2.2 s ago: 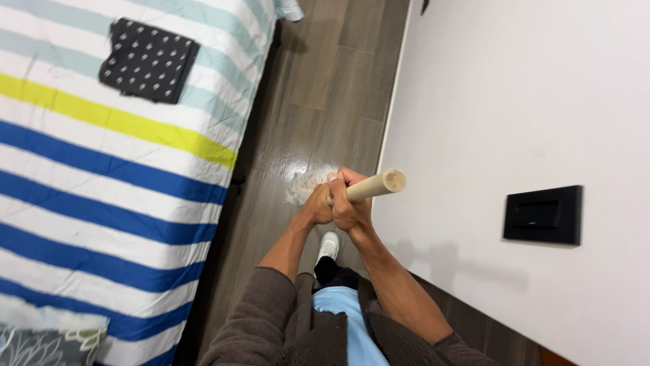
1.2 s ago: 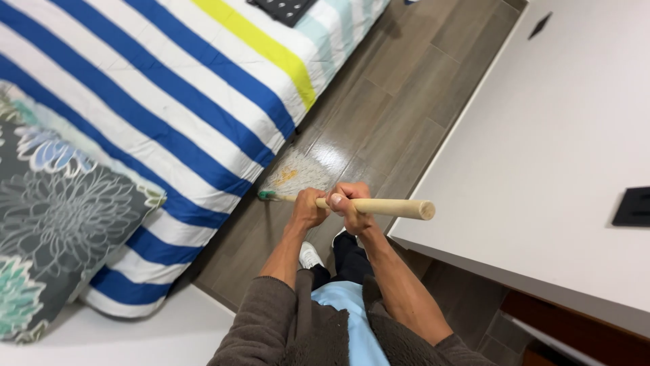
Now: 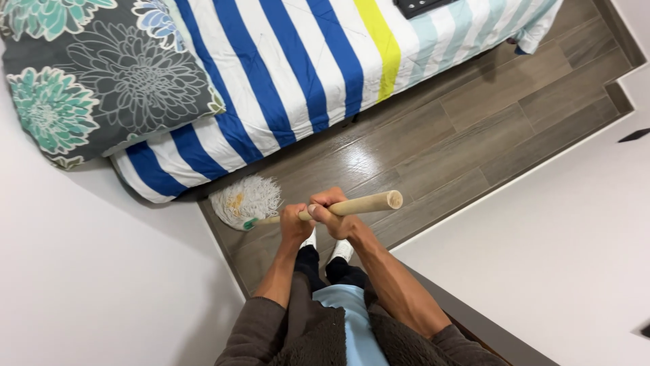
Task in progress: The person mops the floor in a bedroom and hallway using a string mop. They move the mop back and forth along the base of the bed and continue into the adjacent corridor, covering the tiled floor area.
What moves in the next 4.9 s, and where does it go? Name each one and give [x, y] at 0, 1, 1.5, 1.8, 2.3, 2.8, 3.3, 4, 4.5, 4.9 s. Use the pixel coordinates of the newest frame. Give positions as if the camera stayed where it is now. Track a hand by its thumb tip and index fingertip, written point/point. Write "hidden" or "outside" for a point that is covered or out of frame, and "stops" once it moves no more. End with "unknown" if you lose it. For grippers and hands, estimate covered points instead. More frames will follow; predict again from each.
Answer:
string mop with wooden handle: [301, 216] [395, 200] [372, 241] [345, 263] [304, 293] [353, 294] [398, 274] [420, 311] [375, 335] [336, 356]
left hand: [309, 216]/[306, 219] [425, 217]/[420, 222] [378, 241]/[373, 242] [346, 256]/[343, 261] [307, 283]/[306, 287] [363, 279]/[353, 284] [433, 274]/[423, 279] [441, 308]/[446, 328] [373, 323]/[364, 325] [342, 337]/[330, 342]
right hand: [310, 207]/[327, 219] [400, 207]/[406, 227] [399, 234]/[400, 257] [370, 259]/[371, 280] [313, 291]/[320, 307] [367, 296]/[381, 313] [420, 286]/[432, 311] [429, 310]/[424, 334] [409, 341]/[404, 364] [354, 360]/outside

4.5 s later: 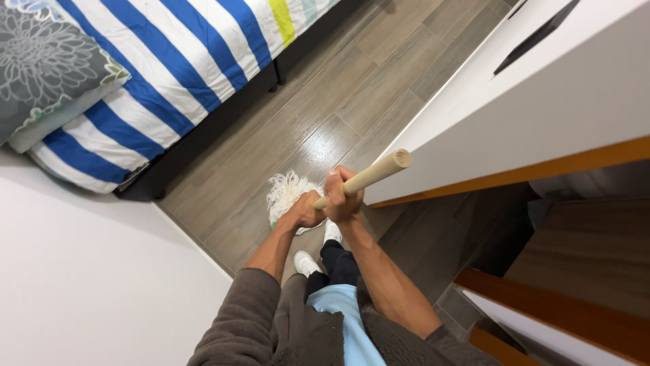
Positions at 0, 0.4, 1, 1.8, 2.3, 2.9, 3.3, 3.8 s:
string mop with wooden handle: [318, 203] [291, 236] [300, 244] [330, 132] [373, 83] [375, 86] [355, 93] [361, 135]
left hand: [326, 211]/[319, 217] [302, 235]/[294, 245] [312, 240]/[311, 245] [352, 136]/[349, 149] [368, 98]/[374, 92] [363, 101]/[374, 108] [342, 93]/[347, 116] [336, 128]/[354, 152]
right hand: [330, 171]/[332, 193] [290, 209]/[298, 230] [298, 233]/[315, 239] [335, 128]/[351, 144] [357, 86]/[363, 104] [365, 72]/[362, 94] [346, 86]/[346, 111] [348, 138]/[352, 162]

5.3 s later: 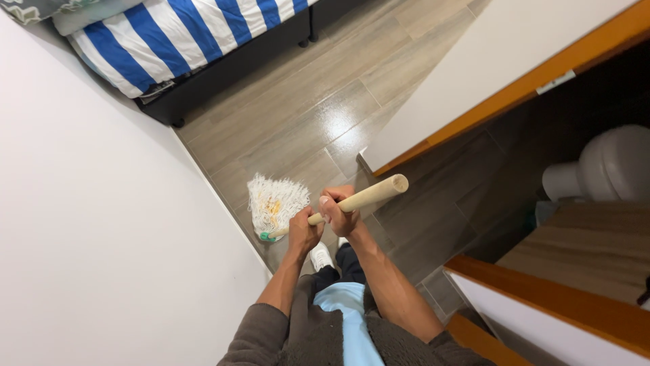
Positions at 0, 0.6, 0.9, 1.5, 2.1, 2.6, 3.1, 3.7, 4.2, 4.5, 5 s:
string mop with wooden handle: [313, 220] [362, 232] [401, 230] [442, 273] [386, 279] [371, 288] [423, 289] [503, 297] [496, 309] [485, 280] [497, 240]
left hand: [322, 219]/[315, 221] [372, 226]/[367, 233] [412, 218]/[399, 225] [443, 272]/[430, 267] [379, 279]/[373, 279] [368, 286]/[363, 280] [420, 274]/[411, 281] [493, 287]/[476, 291] [476, 311]/[455, 306] [462, 275]/[442, 276] [479, 272]/[469, 265]
right hand: [320, 196]/[332, 219] [377, 235]/[399, 249] [421, 254]/[436, 272] [486, 276]/[489, 304] [431, 284]/[426, 307] [402, 288]/[408, 310] [459, 323]/[471, 345] [527, 328]/[533, 356] [563, 338]/outside [539, 310]/[536, 341] [483, 270]/[478, 289]

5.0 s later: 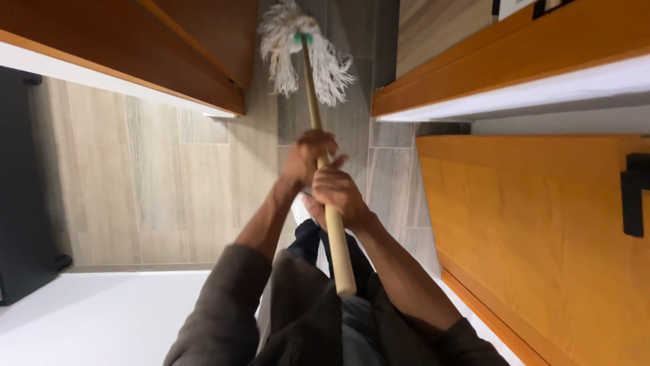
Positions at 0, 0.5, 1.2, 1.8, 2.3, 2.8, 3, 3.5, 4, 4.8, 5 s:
string mop with wooden handle: [316, 122] [320, 104] [320, 37] [321, 6] [337, 53] [363, 101] [362, 126] [369, 108] [378, 53] [410, 69] [411, 92]
left hand: [345, 153]/[335, 154] [344, 131]/[332, 144] [344, 88]/[339, 72] [321, 73]/[327, 39] [328, 110]/[345, 82] [380, 130]/[376, 128] [389, 154]/[378, 162] [387, 127]/[380, 134] [352, 85]/[371, 64] [403, 105]/[404, 93] [413, 116]/[405, 110]
right hand: [304, 195]/[325, 208] [308, 188]/[326, 201] [312, 101]/[322, 118] [305, 82]/[317, 94] [319, 130]/[328, 146] [403, 193]/[401, 214] [419, 225]/[419, 250] [399, 201]/[393, 224] [377, 102]/[381, 107] [411, 139]/[417, 164] [434, 164]/[434, 186]

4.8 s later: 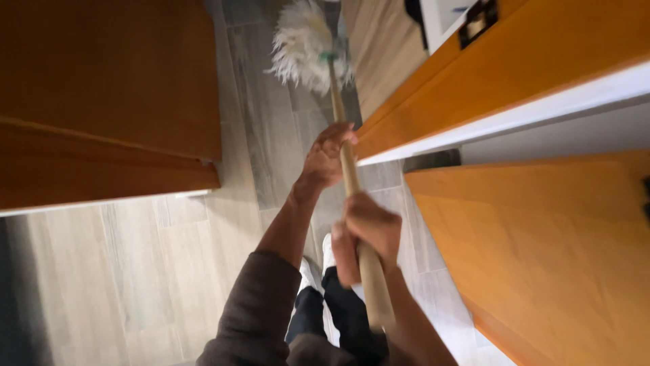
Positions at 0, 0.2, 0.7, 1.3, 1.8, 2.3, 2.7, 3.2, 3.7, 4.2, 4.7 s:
string mop with wooden handle: [341, 122] [344, 149] [341, 226] [297, 274] [312, 299] [406, 303] [465, 306] [473, 334] outside outside outside
left hand: [359, 155]/[356, 142] [372, 165]/[361, 160] [369, 204]/[346, 218] [319, 243]/[308, 259] [327, 265]/[314, 278] [408, 261]/[395, 268] [477, 269]/[460, 266] [492, 296]/[476, 296] [478, 326]/[463, 321] [423, 341]/[418, 341] [442, 364]/[434, 365]
right hand: [335, 219]/[354, 248] [352, 267]/[368, 293] [394, 275]/[396, 313] [349, 292]/[341, 330] [335, 351]/[368, 364] outside outside outside outside outside outside

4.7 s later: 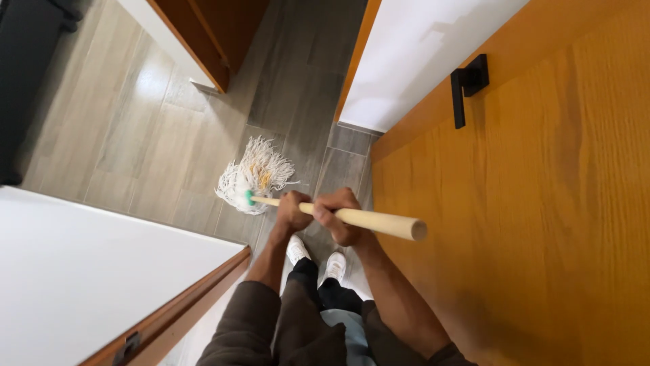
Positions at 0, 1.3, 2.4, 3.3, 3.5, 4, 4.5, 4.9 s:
string mop with wooden handle: [304, 207] [340, 281] [297, 320] outside outside outside outside outside
left hand: [316, 210]/[311, 212] [364, 286]/[370, 302] [312, 294]/[302, 300] [361, 357]/outside outside outside outside outside
right hand: [310, 208]/[326, 227] [337, 289]/[343, 318] [309, 360]/outside outside outside outside outside outside

